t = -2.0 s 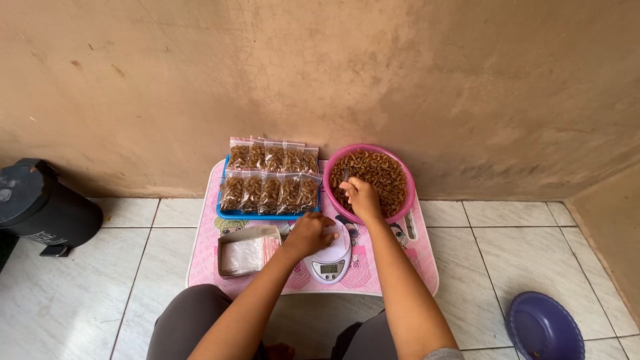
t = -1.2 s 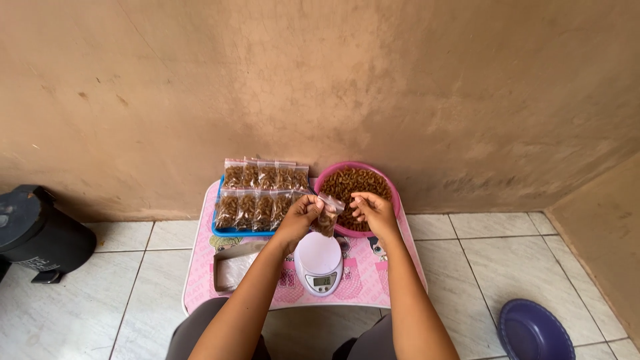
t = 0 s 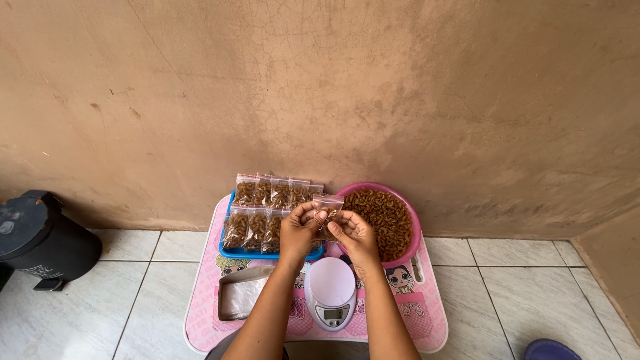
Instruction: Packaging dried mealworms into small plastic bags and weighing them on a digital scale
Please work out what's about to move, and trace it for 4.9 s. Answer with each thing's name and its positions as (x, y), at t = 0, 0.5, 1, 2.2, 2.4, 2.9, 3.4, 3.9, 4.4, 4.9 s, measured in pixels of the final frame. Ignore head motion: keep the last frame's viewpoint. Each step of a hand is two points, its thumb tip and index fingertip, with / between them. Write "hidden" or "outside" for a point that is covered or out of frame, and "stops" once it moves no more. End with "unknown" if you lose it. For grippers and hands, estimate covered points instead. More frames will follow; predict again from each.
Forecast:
filled zip bag of mealworms: (327, 215) (335, 228) (339, 230) stops
left hand: (326, 213)/(321, 203) (338, 216)/(337, 214) (343, 217)/(344, 217) (340, 216)/(345, 220) (340, 216)/(345, 219) (339, 214)/(347, 224) (339, 214)/(349, 222) (334, 216)/(345, 218) stops
right hand: (328, 222)/(331, 213) (340, 218)/(339, 213) (342, 216)/(340, 212) (342, 217)/(340, 217) (343, 218)/(341, 217) (346, 218)/(343, 216) (345, 217)/(342, 217) (349, 217)/(342, 219) (351, 217)/(342, 219) (351, 215)/(343, 213)

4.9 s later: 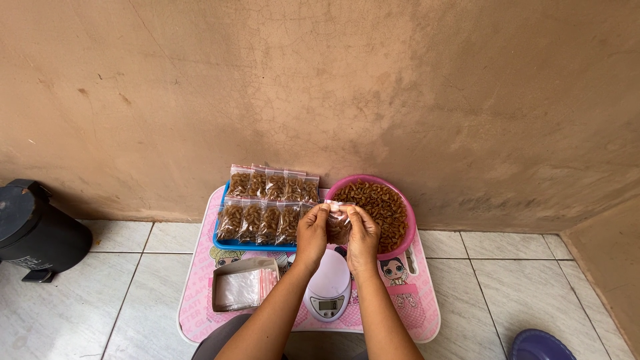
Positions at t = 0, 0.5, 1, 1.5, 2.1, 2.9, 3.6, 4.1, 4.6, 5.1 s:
filled zip bag of mealworms: (338, 224) (317, 212) (298, 191) (304, 205) (304, 211) (301, 230) stops
small clear zip bag: hidden hidden hidden hidden hidden (242, 294) (253, 295) (282, 247) (319, 229) (342, 219)
left hand: (331, 205)/(342, 210) (307, 198)/(310, 200) (297, 203)/(291, 193) (305, 196)/(300, 186) (304, 196)/(301, 187) (177, 220)/(186, 219) (177, 245)/(180, 240) (276, 260)/(273, 252) (320, 228)/(319, 229) (338, 223)/(336, 226)
right hand: (348, 207)/(341, 204) (318, 228)/(321, 214) (301, 199)/(308, 189) (311, 192)/(313, 186) (312, 198)/(312, 184) (265, 288)/(250, 293) (264, 281)/(258, 279) (285, 245)/(293, 236) (319, 232)/(330, 225) (354, 222)/(345, 220)

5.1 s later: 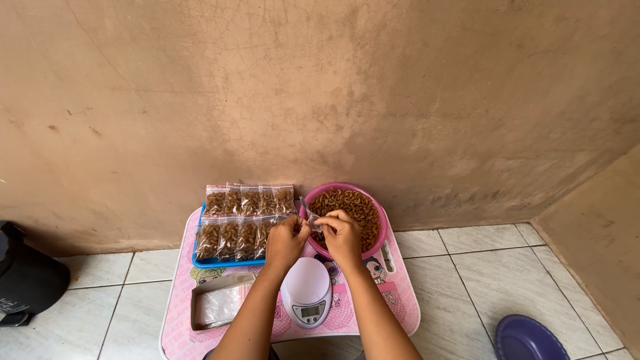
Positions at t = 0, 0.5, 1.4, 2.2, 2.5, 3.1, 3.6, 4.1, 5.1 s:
small clear zip bag: (311, 222) (311, 224) (311, 232) (292, 217) (295, 215) (317, 217) (314, 220) (320, 216) (332, 222)
metal spoon: (304, 205) (304, 205) (304, 205) (304, 206) (339, 205) (379, 205) (359, 226) (357, 228) (367, 221)
left hand: (307, 226)/(307, 230) (308, 230)/(309, 229) (317, 241)/(322, 221) (299, 221)/(292, 207) (302, 221)/(295, 206) (324, 225)/(315, 210) (321, 224)/(312, 209) (326, 224)/(319, 204) (337, 232)/(330, 214)
right hand: (324, 224)/(315, 223) (314, 226)/(311, 220) (316, 230)/(315, 230) (304, 213)/(307, 214) (335, 208)/(335, 217) (390, 213)/(385, 208) (365, 225)/(358, 222) (374, 226)/(366, 223) (393, 212)/(381, 215)

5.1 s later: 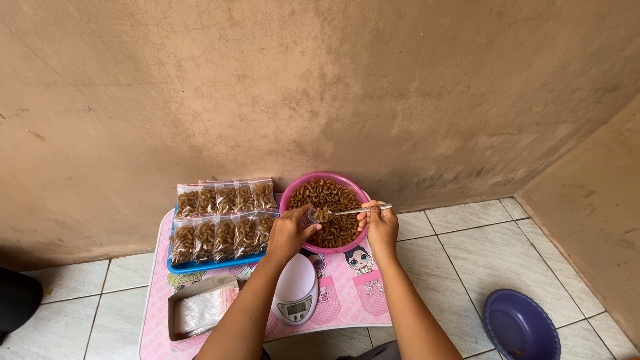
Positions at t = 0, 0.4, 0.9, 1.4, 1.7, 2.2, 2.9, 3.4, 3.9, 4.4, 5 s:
left hand: (318, 227)/(309, 208) (319, 229)/(310, 209) (318, 226)/(309, 208) (318, 225)/(309, 208) (314, 215)/(304, 200) (310, 218)/(299, 201) (317, 223)/(306, 204) (318, 224)/(307, 205) (318, 223)/(307, 205) (318, 224)/(307, 205) (312, 216)/(300, 199)
right hand: (374, 202)/(363, 206) (375, 201)/(363, 206) (377, 199)/(365, 204) (374, 199)/(362, 203) (357, 211)/(348, 212) (369, 210)/(358, 210) (372, 203)/(361, 204) (372, 203)/(360, 205) (372, 203)/(361, 204) (370, 202)/(359, 204) (355, 210)/(348, 210)

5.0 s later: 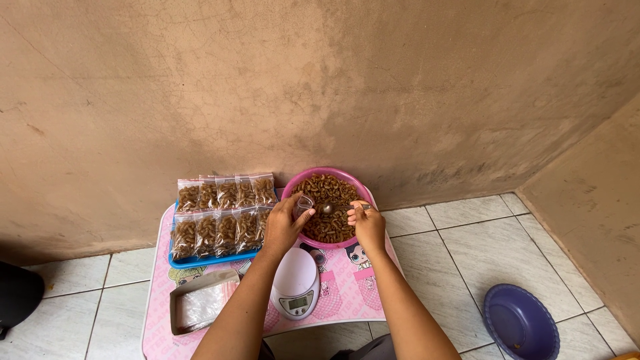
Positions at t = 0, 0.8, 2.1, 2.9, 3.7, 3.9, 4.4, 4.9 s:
right hand: (356, 205)/(349, 205) (374, 199)/(363, 199) (365, 196)/(354, 199) (353, 210)/(343, 208) (371, 198)/(361, 199) (367, 198)/(358, 199) stops

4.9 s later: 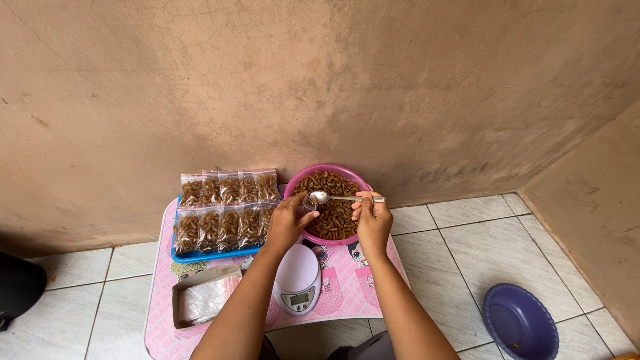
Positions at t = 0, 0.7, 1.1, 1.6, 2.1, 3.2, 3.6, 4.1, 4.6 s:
small clear zip bag: (308, 205) (297, 199) (300, 201) (307, 206) (310, 206) (296, 198) (299, 200) (304, 203) (307, 204)
left hand: (318, 212)/(306, 194) (304, 200)/(296, 188) (307, 204)/(297, 191) (317, 213)/(306, 196) (319, 215)/(309, 197) (303, 200)/(294, 188) (307, 203)/(297, 189) (313, 209)/(303, 192) (316, 211)/(305, 192)
right hand: (367, 194)/(358, 196) (357, 205)/(348, 204) (364, 201)/(354, 201) (373, 195)/(364, 196) (372, 194)/(363, 196) (356, 203)/(348, 203) (361, 202)/(352, 201) (374, 194)/(365, 194) (365, 194)/(358, 195)

